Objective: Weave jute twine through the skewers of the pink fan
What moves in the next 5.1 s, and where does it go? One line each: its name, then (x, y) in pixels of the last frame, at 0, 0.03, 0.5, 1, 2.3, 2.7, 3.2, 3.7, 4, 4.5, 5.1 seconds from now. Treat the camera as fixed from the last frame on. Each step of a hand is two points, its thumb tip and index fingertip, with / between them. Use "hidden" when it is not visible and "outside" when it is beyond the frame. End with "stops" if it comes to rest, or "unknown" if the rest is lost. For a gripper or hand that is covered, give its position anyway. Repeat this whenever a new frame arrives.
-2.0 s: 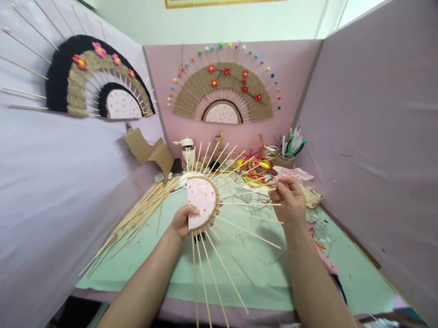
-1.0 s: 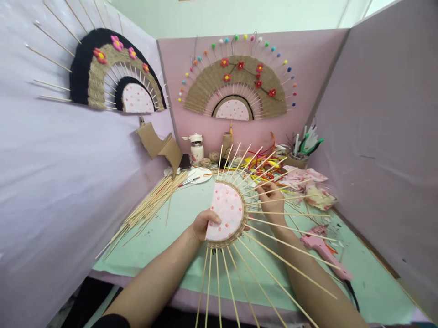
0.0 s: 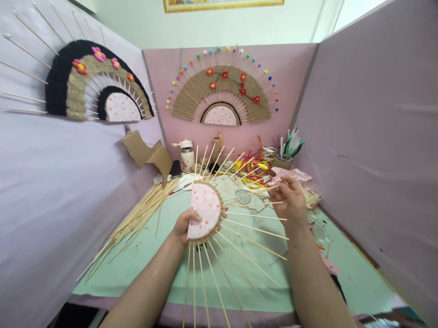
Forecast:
pink dotted fan with wooden skewers: (205, 211) (205, 211) (208, 217) (212, 221) (203, 214) (203, 213) (203, 214) (202, 214) (203, 217) (208, 223) (212, 226)
jute twine strand: (246, 196) (246, 196) (245, 198) hidden (239, 196) (241, 196) (242, 197) (244, 197) (244, 198) (235, 200) (234, 206)
left hand: (201, 220)/(220, 204) (201, 220)/(220, 204) (202, 227)/(225, 214) (207, 206)/(228, 206) (196, 208)/(216, 196) (196, 207)/(215, 197) unknown
right hand: (280, 185)/(283, 179) (281, 185)/(283, 179) (257, 187)/(259, 185) unknown

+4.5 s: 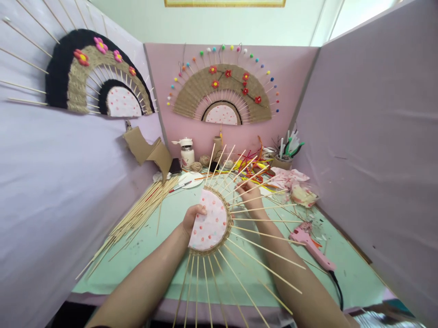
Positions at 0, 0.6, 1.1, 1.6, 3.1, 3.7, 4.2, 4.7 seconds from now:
jute twine strand: (237, 199) (235, 204) (238, 210) (245, 213) (250, 196) (251, 200) (237, 203) (236, 200)
right hand: (235, 187)/(238, 186) (226, 192)/(226, 193) (230, 192)/(223, 192) (230, 196)/(232, 200) (279, 177)/(279, 173) (276, 174)/(278, 170) (233, 189)/(233, 183) unknown

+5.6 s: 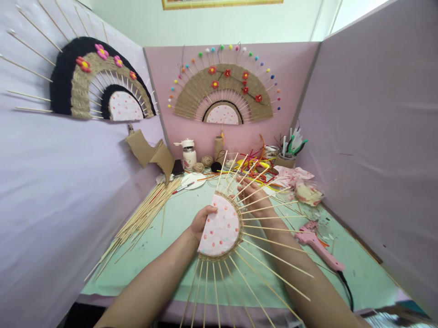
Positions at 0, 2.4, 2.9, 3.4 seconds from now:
pink dotted fan with wooden skewers: (222, 226) (231, 230) stops
jute twine strand: (239, 196) (240, 196) (248, 188) (245, 185)
left hand: (217, 210)/(234, 201) (230, 215)/(240, 204) (232, 215)/(248, 210) (233, 215)/(249, 215)
right hand: (242, 185)/(244, 178) (232, 189)/(231, 182) (258, 175)/(261, 169) (258, 168)/(262, 160)

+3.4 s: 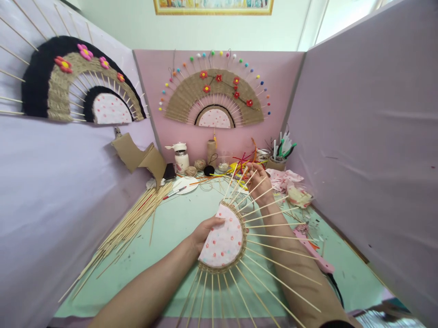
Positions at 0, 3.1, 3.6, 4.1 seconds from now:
pink dotted fan with wooden skewers: (224, 237) (212, 223) (202, 216) (196, 214)
jute twine strand: (237, 190) hidden (228, 202) (229, 209)
left hand: (225, 221)/(241, 221) (207, 201)/(203, 185) (192, 195)/(188, 180) (184, 194)/(183, 179)

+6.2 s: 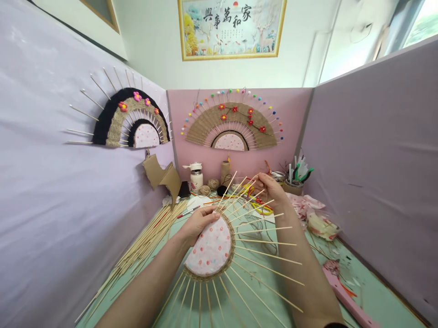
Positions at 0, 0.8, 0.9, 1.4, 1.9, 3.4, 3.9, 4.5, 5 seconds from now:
pink dotted fan with wooden skewers: (212, 245) (204, 235) (204, 236) (207, 243) (209, 247) (212, 255) (210, 252) (202, 238) (202, 246)
jute twine strand: (257, 224) (237, 235) (237, 236) (239, 239) (240, 237) (250, 227) (250, 230) (238, 234) (233, 240)
left hand: (221, 216)/(224, 208) (201, 207)/(201, 196) (200, 207)/(201, 196) (202, 212)/(198, 204) (204, 215)/(199, 206) (210, 219)/(212, 208) (206, 216)/(208, 206) (189, 209)/(188, 199) (192, 213)/(194, 204)
right hand: (258, 175)/(259, 180) (216, 199)/(219, 201) (211, 206)/(210, 204) (214, 214)/(215, 212) (216, 217)/(217, 214) (252, 178)/(251, 183) (252, 178)/(253, 183) (218, 198)/(226, 203) (208, 223)/(211, 224)

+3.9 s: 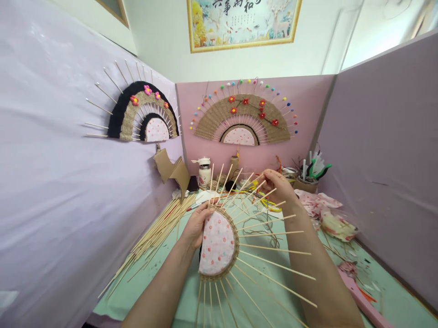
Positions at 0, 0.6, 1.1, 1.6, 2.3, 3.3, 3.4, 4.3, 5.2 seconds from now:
pink dotted fan with wooden skewers: (219, 244) (211, 231) (211, 238) (216, 247) (212, 243) (216, 243) (213, 241) (204, 228) (211, 240)
jute twine strand: (260, 225) (247, 229) (242, 235) (248, 238) (251, 238) (260, 227) (258, 226) (248, 235) (257, 226)
left hand: (215, 210)/(217, 200) (198, 202)/(198, 192) (201, 206)/(203, 197) (214, 227)/(219, 211) (211, 221)/(215, 205) (215, 222)/(218, 215) (213, 219)/(215, 214) (196, 208)/(197, 194) (210, 218)/(213, 211)
right hand: (263, 172)/(264, 178) (228, 192)/(236, 197) (217, 216)/(220, 218) (224, 226)/(224, 231) (232, 220)/(239, 220) (262, 174)/(260, 176) (263, 175)/(261, 177) (241, 204)/(244, 207) (264, 173)/(265, 178)

